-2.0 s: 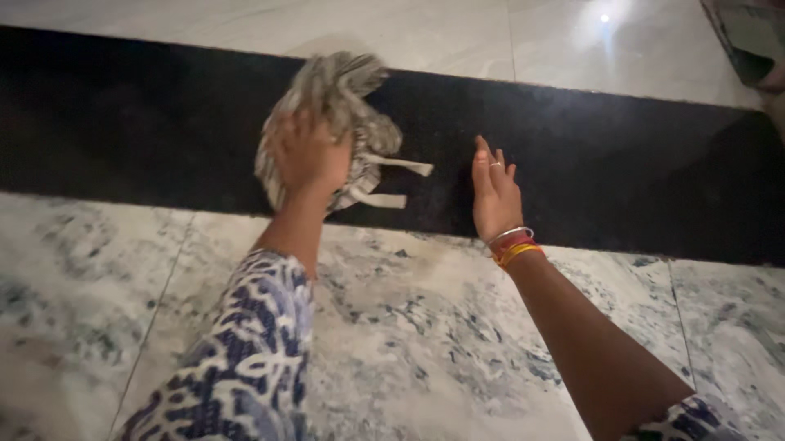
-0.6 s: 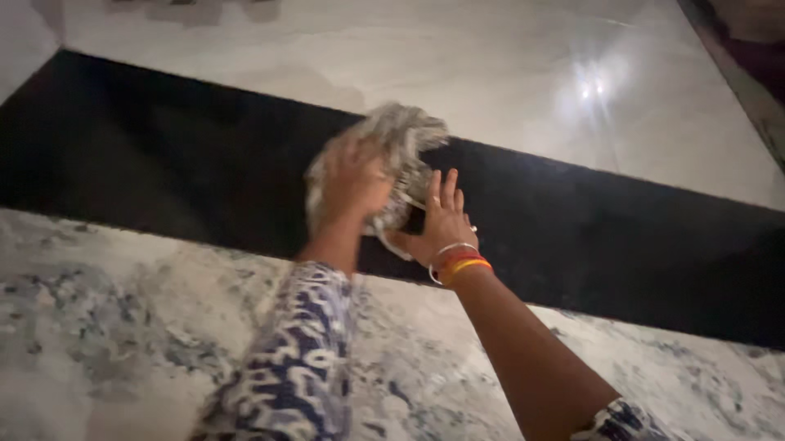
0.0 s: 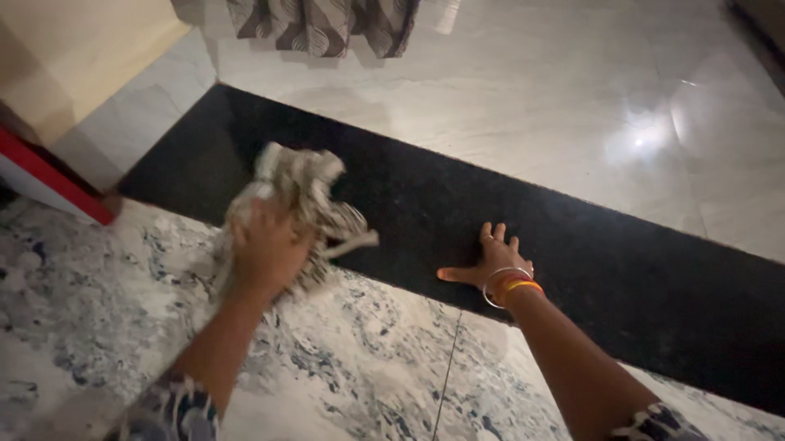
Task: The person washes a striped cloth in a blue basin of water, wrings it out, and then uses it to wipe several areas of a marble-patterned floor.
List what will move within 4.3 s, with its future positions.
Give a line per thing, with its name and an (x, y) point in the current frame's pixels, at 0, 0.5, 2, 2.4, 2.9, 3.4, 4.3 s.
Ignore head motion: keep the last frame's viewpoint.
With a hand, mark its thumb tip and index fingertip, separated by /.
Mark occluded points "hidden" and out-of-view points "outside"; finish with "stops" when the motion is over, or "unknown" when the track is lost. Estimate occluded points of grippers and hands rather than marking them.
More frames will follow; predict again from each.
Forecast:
striped cloth: (285, 218) (425, 208) (218, 224) (254, 176) (394, 128) (347, 200) (423, 191)
left hand: (315, 229)/(298, 209) (438, 228)/(438, 198) (245, 221)/(204, 203) (279, 166)/(246, 156) (418, 122)/(396, 106) (352, 193)/(344, 174) (436, 192)/(433, 185)
right hand: (439, 281)/(489, 222) (465, 234)/(486, 198) (383, 224)/(393, 164) (458, 233)/(458, 168) (466, 230)/(459, 161) (466, 227)/(495, 157) (468, 225)/(479, 151)

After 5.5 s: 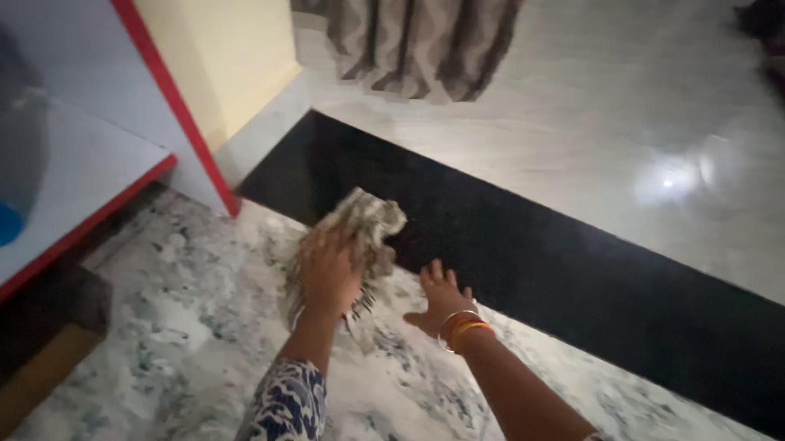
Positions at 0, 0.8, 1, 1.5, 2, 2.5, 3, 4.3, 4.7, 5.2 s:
striped cloth: (346, 257) (270, 350) (275, 347) (260, 236) (249, 346) (135, 352) (108, 393) (219, 373) (223, 343) (173, 264)
left hand: (362, 255)/(350, 233) (298, 356)/(270, 316) (295, 349)/(287, 317) (276, 226)/(260, 204) (243, 316)/(243, 327) (83, 350)/(110, 346) (50, 401)/(99, 380) (161, 369)/(150, 348) (281, 365)/(280, 322) (223, 258)/(207, 232)
right hand: (407, 320)/(424, 269) (360, 341)/(359, 287) (341, 349)/(344, 285) (356, 350)/(342, 274) (351, 340)/(345, 280) (314, 334)/(334, 297) outside/(176, 430) (338, 308)/(331, 301) (310, 290)/(309, 280) (282, 296)/(282, 289)

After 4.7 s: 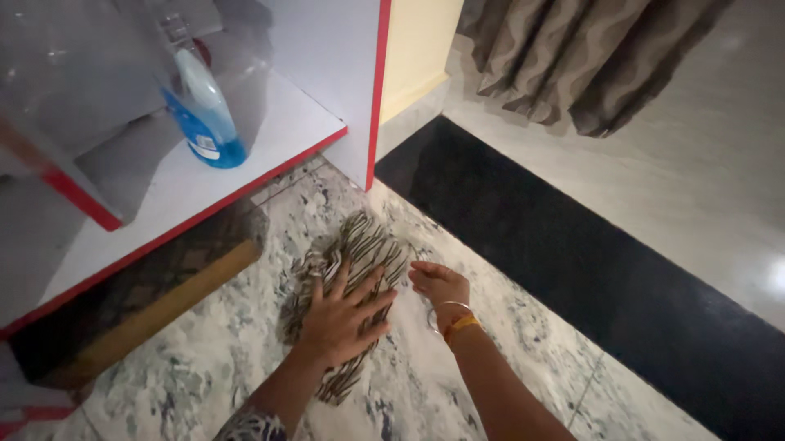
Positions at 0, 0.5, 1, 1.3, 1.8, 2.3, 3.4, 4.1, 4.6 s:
striped cloth: (346, 294) (314, 221) (300, 257) (311, 298) (376, 286) (461, 300) outside (518, 405) (533, 433)
left hand: (388, 327)/(392, 292) (353, 227)/(342, 203) (340, 263)/(315, 238) (352, 310)/(335, 264) (414, 297)/(414, 264) (486, 306)/(489, 278) outside outside/(551, 406) outside/(551, 412)
right hand: (415, 274)/(415, 266) (388, 273)/(387, 268) (384, 284)/(381, 280) (394, 297)/(394, 291) (524, 323)/(529, 321) (525, 335)/(525, 329) outside (595, 413)/(591, 400) (542, 402)/(536, 384)

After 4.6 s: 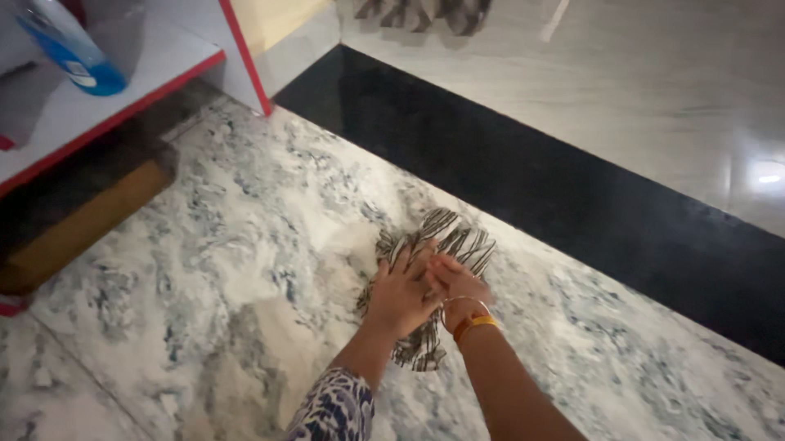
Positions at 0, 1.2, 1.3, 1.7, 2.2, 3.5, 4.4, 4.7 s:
striped cloth: (423, 282) (105, 310) (100, 322) (96, 330) (98, 330) (96, 328) (99, 320) (220, 266)
left hand: (442, 298)/(438, 264) (139, 304)/(104, 285) (138, 313)/(100, 294) (137, 324)/(101, 302) (137, 324)/(101, 302) (138, 322)/(103, 300) (139, 311)/(112, 290) (254, 272)/(249, 252)
right hand: (444, 267)/(443, 257) (226, 314)/(223, 310) (214, 321)/(215, 316) (193, 345)/(205, 328) (194, 343)/(202, 331) (230, 275)/(237, 268) (330, 285)/(319, 278) (396, 298)/(403, 289)

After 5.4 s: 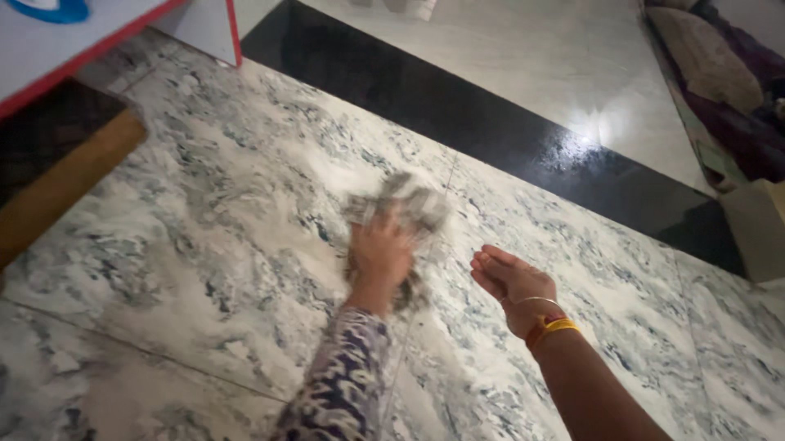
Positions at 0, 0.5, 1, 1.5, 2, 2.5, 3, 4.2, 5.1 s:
striped cloth: (395, 235) (134, 309) (414, 269) (279, 303) (335, 355) (407, 255) (598, 348) (568, 269) outside
left hand: (417, 241)/(415, 223) (183, 297)/(143, 285) (446, 280)/(429, 244) (302, 313)/(289, 286) (375, 347)/(343, 329) (440, 257)/(421, 238) (626, 378)/(626, 368) (586, 276)/(578, 271) outside
right hand: (492, 257)/(485, 249) (427, 272)/(409, 266) (499, 284)/(488, 277) (454, 297)/(454, 321) (474, 298)/(481, 331) (568, 302)/(575, 333) (656, 382)/(659, 410) outside outside

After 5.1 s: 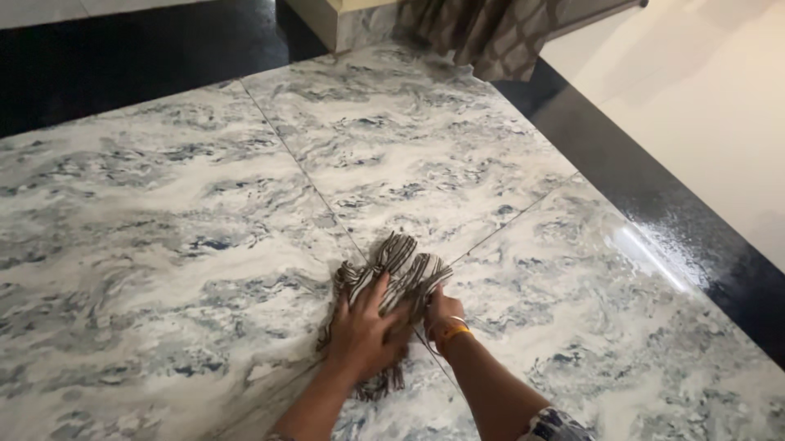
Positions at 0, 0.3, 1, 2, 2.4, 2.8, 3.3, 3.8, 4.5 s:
striped cloth: (383, 306) (376, 289) outside (195, 346) outside outside (160, 391) (140, 382) (454, 339)
left hand: (405, 328)/(406, 303) (393, 297)/(389, 278) outside (225, 351)/(209, 325) outside outside (203, 395)/(176, 365) (187, 369)/(152, 356) (476, 354)/(470, 327)
right hand: (439, 286)/(428, 306) (425, 262)/(409, 273) (185, 261)/(184, 287) (269, 296)/(272, 320) (85, 425)/outside (108, 437)/outside (272, 407)/outside (389, 349)/(384, 377) (589, 376)/(594, 399)

